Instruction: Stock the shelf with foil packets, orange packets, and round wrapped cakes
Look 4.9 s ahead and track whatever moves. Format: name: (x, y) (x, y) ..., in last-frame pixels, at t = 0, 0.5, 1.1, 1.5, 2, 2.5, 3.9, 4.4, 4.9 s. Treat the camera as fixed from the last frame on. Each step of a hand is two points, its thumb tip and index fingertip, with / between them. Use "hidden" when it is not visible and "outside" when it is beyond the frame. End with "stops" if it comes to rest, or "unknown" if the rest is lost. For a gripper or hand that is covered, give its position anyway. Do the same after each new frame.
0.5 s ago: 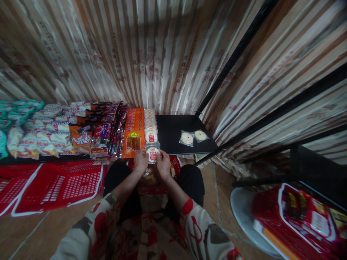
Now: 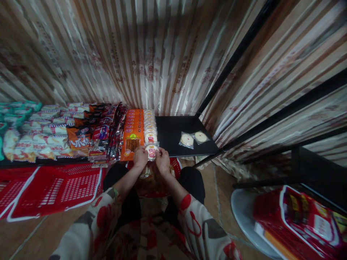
round wrapped cake with red label: (152, 152) (152, 149) (152, 147) (151, 146) (151, 144) (151, 142) (152, 139) stops
left hand: (145, 151)/(146, 149) (146, 147)/(146, 145) (148, 146)/(146, 144) (148, 145)/(146, 143) (147, 142)/(146, 140) (147, 140)/(146, 138) (152, 144)/(154, 141) unknown
right hand: (158, 150)/(158, 149) (158, 147)/(157, 146) (156, 146)/(157, 145) (156, 145)/(157, 144) (155, 143)/(156, 142) (155, 141)/(156, 140) (162, 112)/(159, 113) (154, 103)/(151, 107) (152, 104)/(149, 110)

